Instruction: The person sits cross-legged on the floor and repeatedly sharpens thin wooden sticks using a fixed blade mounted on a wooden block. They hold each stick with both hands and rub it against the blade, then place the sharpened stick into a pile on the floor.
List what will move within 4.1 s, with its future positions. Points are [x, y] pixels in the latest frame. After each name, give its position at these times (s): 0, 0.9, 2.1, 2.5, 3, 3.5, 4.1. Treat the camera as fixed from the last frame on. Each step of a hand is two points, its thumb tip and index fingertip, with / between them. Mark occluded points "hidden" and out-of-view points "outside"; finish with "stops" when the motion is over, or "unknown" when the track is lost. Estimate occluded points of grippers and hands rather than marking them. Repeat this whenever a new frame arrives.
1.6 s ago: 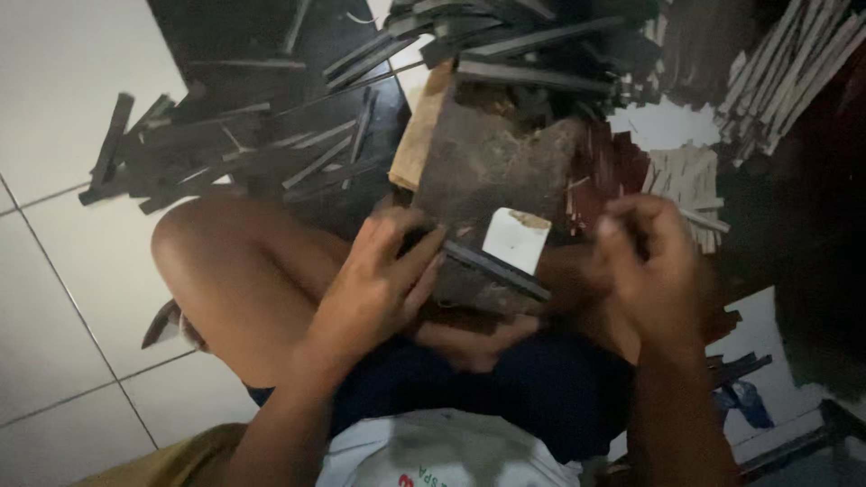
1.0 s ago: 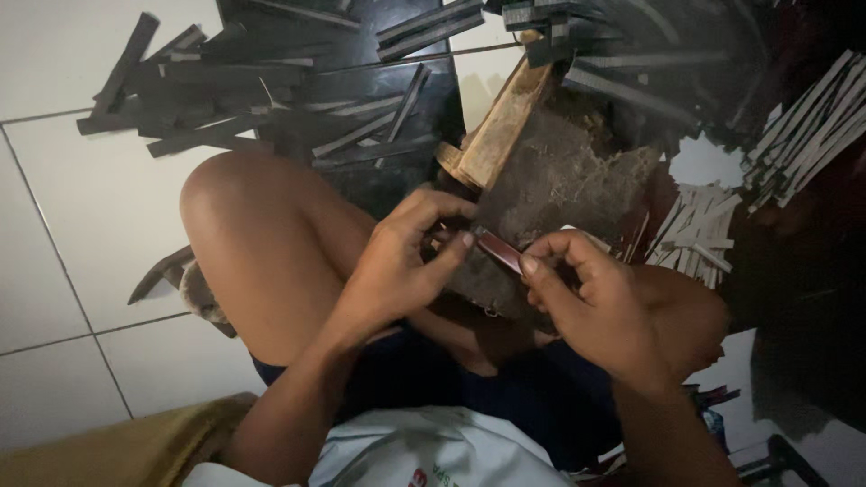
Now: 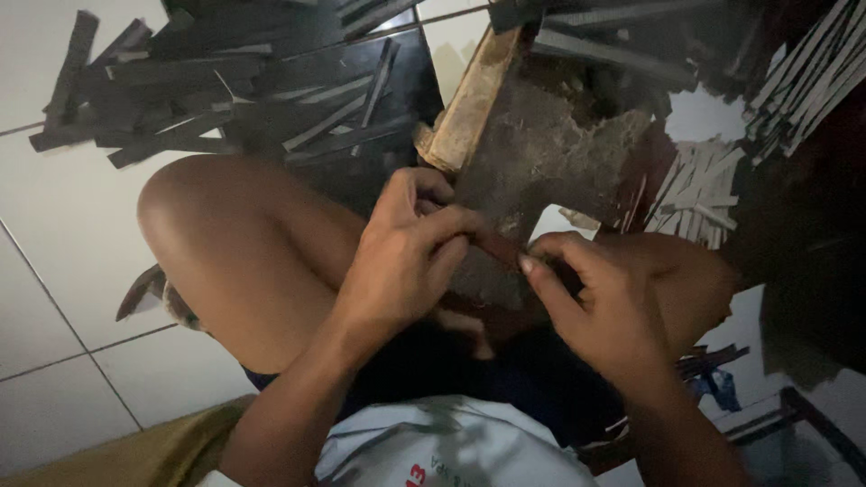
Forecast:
reddish-brown strip: [509, 254] [499, 263] [492, 248] [480, 235] [473, 233] [472, 233] [481, 234]
left hand: [463, 241]/[481, 219] [476, 299]/[487, 244] [510, 319]/[521, 268] [501, 306]/[508, 253] [504, 325]/[518, 258] [519, 323]/[528, 267] [510, 311]/[527, 259]
right hand: [527, 265]/[533, 255] [518, 266]/[526, 260] [543, 277]/[547, 267] [546, 273]/[547, 258] [549, 273]/[552, 261] [565, 286]/[560, 260] [549, 288]/[550, 261]

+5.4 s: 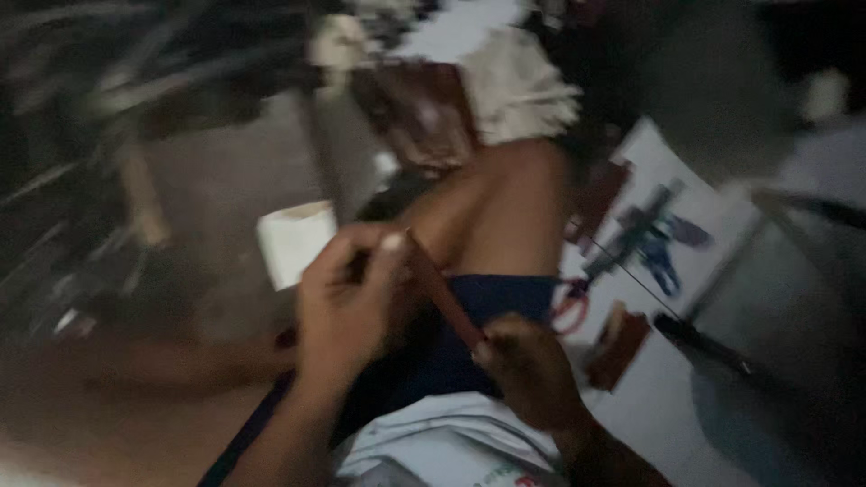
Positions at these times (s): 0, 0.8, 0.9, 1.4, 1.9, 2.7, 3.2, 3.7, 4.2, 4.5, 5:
black strip: hidden hidden hidden hidden [287, 245] [230, 278] [253, 276] hidden hidden hidden hidden
reddish-brown strip: hidden hidden hidden hidden [459, 72] [310, 249] [289, 262] [306, 262] [300, 267] [304, 264] [309, 265]
left hand: [394, 234]/[404, 236] [246, 252]/[250, 232] [227, 256]/[228, 237] [155, 132]/[118, 59] [230, 284]/[213, 241] [218, 299]/[187, 274] [247, 311]/[218, 263] [293, 320]/[237, 274] [298, 306]/[283, 262] [310, 319]/[287, 264] [329, 323]/[306, 266]
right hand: [481, 348]/[485, 358] [516, 110]/[519, 94] [476, 98]/[479, 78] [446, 76]/[460, 68] [460, 78]/[465, 73] [323, 246]/[332, 245] [317, 254]/[328, 252] [354, 255]/[367, 245] [332, 262]/[345, 247] [360, 259]/[366, 244] [376, 261]/[380, 249]

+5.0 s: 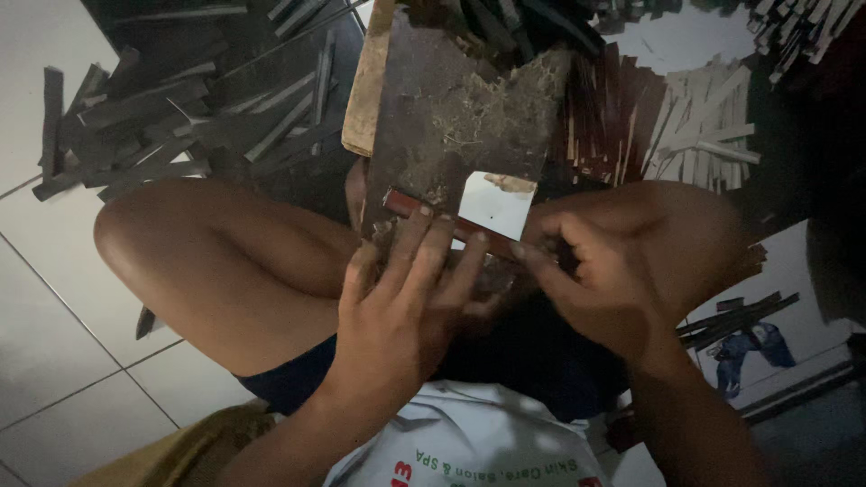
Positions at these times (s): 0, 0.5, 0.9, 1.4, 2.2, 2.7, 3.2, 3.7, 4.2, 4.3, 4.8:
reddish-brown strip: [463, 230] [436, 217] [436, 219] [434, 221] [514, 227] [536, 315] [766, 292] hidden hidden hidden hidden
left hand: [466, 297]/[477, 236] [473, 304]/[472, 235] [481, 298]/[497, 240] [489, 298]/[503, 245] [534, 294]/[530, 287] [525, 256]/[523, 258] [503, 258]/[508, 245] [453, 239]/[459, 226] [403, 174]/[405, 143] [424, 115]/[422, 66] outside
right hand: [524, 254]/[529, 243] [510, 248]/[519, 233] [525, 249]/[527, 234] [525, 250]/[523, 247] [551, 315]/[545, 298] [547, 370]/[543, 370] [723, 341]/[715, 333] [735, 189]/[746, 177] [630, 86]/[645, 79] [611, 93]/[623, 93] [625, 79]/[642, 68]

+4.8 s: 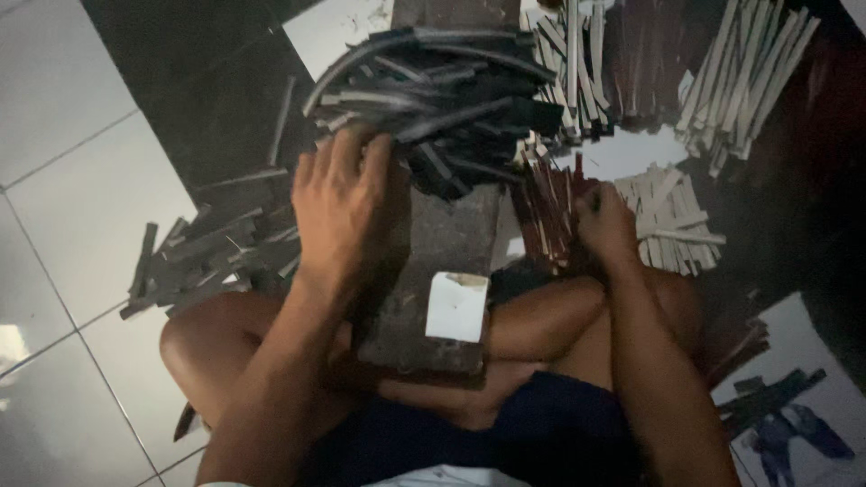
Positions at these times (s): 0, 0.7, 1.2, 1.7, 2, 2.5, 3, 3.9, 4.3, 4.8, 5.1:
black strip: hidden [443, 333] [412, 328] [411, 329] hidden hidden hidden hidden hidden hidden hidden
reddish-brown strip: [580, 189] [527, 266] [440, 318] [429, 320] [436, 326] [435, 329] [431, 328] [404, 312] stops
left hand: [379, 167]/[379, 129] [387, 348]/[395, 310] [383, 341]/[379, 313] [389, 343]/[384, 297] [399, 357]/[386, 301] [415, 380]/[398, 316] [431, 391]/[422, 323] [425, 383]/[400, 312] [413, 361]/[415, 314] [449, 380]/[439, 323] [450, 378]/[446, 325]
right hand: [573, 192]/[587, 183] [540, 285]/[538, 269] [453, 326]/[455, 322] [448, 326]/[453, 324] [462, 333]/[469, 327] [460, 337]/[467, 332] [446, 338]/[460, 338] [458, 323]/[463, 310] [457, 324]/[464, 313] [480, 333]/[483, 317] [483, 335]/[490, 322]

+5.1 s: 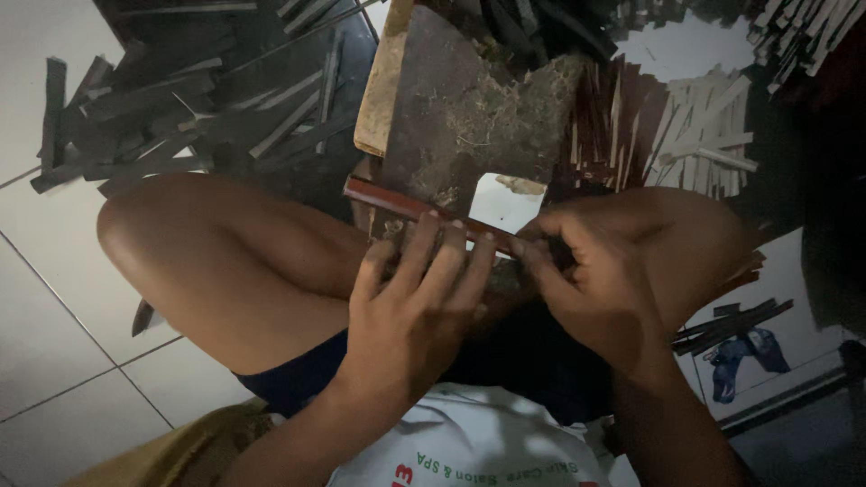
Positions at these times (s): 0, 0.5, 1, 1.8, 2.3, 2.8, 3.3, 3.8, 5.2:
reddish-brown strip: [432, 215] [430, 216] [427, 214] [503, 198] [540, 309] [769, 318] hidden hidden hidden
left hand: [479, 295]/[483, 234] [486, 296]/[497, 241] [488, 295]/[493, 240] [544, 285]/[531, 276] [521, 233]/[522, 237] [436, 229]/[437, 223] [397, 221]/[400, 212] [411, 86]/[409, 36] [398, 227]/[408, 176]
right hand: [521, 249]/[529, 235] [521, 252]/[531, 241] [526, 283]/[514, 243] [555, 294]/[543, 282] [549, 373]/[544, 372] [734, 362]/[729, 355] [740, 221]/[746, 214] [579, 117]/[620, 69] [607, 181]/[603, 174]

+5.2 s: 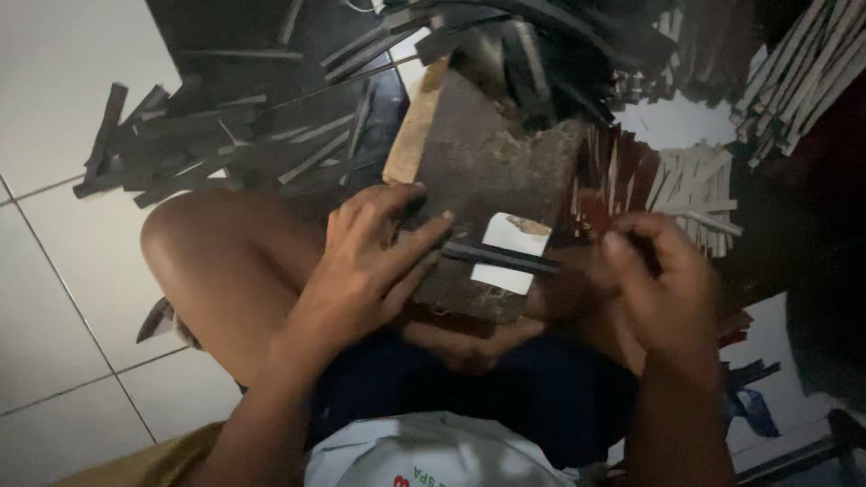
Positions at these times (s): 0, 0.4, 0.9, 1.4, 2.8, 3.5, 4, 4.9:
black strip: [487, 254] [410, 238] hidden hidden hidden hidden hidden hidden
reddish-brown strip: [609, 230] [472, 253] [443, 243] [456, 248] [467, 256] [468, 253] [457, 248] [457, 249]
left hand: [430, 264]/[445, 221] [396, 239]/[393, 208] [396, 235]/[392, 206] [405, 248]/[412, 225] [451, 302]/[463, 257] [473, 309]/[488, 255] [466, 309]/[483, 254] [500, 318]/[523, 264]
right hand: [612, 239]/[608, 232] [482, 256]/[483, 255] [467, 251]/[472, 252] [477, 249]/[493, 245] [516, 267]/[520, 258] [510, 260]/[521, 248] [537, 275]/[540, 265] [539, 274]/[539, 266]

